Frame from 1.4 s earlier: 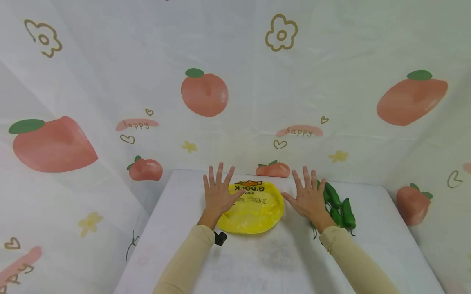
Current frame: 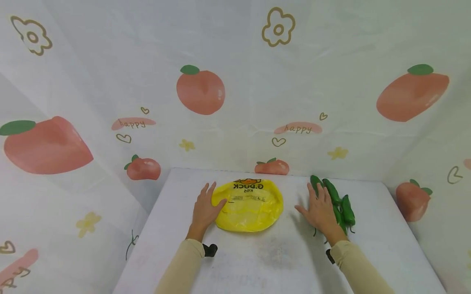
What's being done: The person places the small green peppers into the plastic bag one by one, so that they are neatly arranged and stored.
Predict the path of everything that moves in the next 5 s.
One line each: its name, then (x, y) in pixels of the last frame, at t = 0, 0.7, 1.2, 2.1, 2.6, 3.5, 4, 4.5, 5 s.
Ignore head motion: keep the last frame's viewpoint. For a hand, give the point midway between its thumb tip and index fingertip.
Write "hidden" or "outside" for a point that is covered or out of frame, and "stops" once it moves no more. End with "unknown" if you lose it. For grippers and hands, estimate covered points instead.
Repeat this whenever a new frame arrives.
slender green pepper: hidden (312, 208) (310, 207) (306, 208) (303, 208) (305, 203) (304, 197) (294, 192) (282, 190)
left hand: (217, 192) (215, 196) (215, 199) (212, 201) stops
right hand: (303, 196) (309, 203) (310, 205) (306, 207) (302, 207) (305, 200) (303, 192) (293, 186) (279, 183)

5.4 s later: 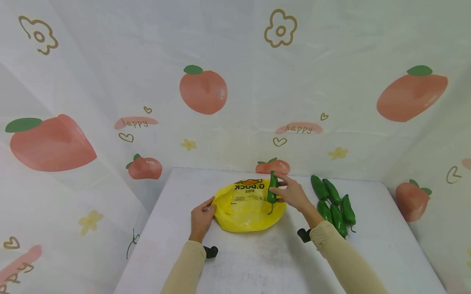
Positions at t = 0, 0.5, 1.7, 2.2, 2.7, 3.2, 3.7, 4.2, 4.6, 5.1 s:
slender green pepper: (273, 188) (264, 189) (244, 201) (240, 204) stops
right hand: (270, 182) (260, 184) (239, 196) (236, 198) (235, 198) (236, 198) (235, 201) (243, 198) (251, 196) (262, 195)

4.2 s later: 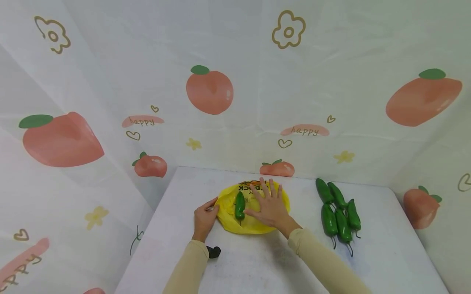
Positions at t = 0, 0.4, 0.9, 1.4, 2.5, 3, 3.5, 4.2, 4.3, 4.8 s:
green pepper: (328, 220) (328, 220) (328, 220) (328, 220) hidden hidden (325, 215) (319, 217) stops
right hand: (246, 199) (255, 197) (266, 196) (278, 198) (303, 203) (313, 205) (322, 209) (318, 212) stops

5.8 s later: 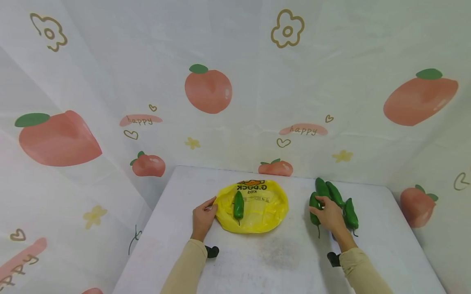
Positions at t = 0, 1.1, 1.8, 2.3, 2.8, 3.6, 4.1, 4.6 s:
green pepper: (314, 209) (299, 199) (282, 194) (272, 192) (264, 191) (252, 198) (247, 201) (246, 203)
right hand: (312, 204) (297, 194) (280, 189) (270, 187) (262, 187) (249, 194) (244, 196) (242, 199)

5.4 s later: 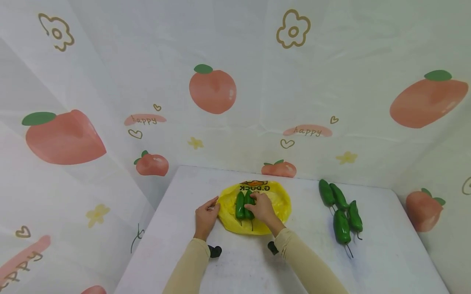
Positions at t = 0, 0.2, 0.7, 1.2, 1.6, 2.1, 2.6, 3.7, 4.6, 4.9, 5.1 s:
right hand: (245, 202) (246, 203) (244, 200) (247, 195) (253, 195) (260, 195) (269, 194) (291, 196) (308, 202) (313, 205) (318, 208)

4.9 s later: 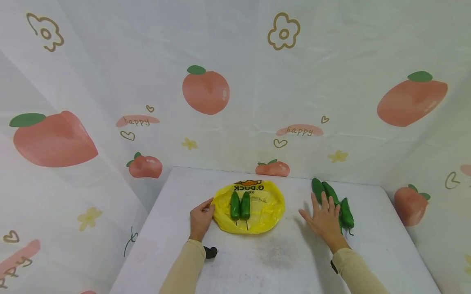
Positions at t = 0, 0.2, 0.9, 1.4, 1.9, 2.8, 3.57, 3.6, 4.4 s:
plump green pepper: (334, 223) (334, 223) (334, 223) (330, 219) (328, 222) (323, 220) (316, 211) (315, 210) (303, 201)
right hand: (306, 203) (310, 206) (327, 211) (331, 213) (329, 216) (326, 213) (318, 203) (318, 203) (305, 194)

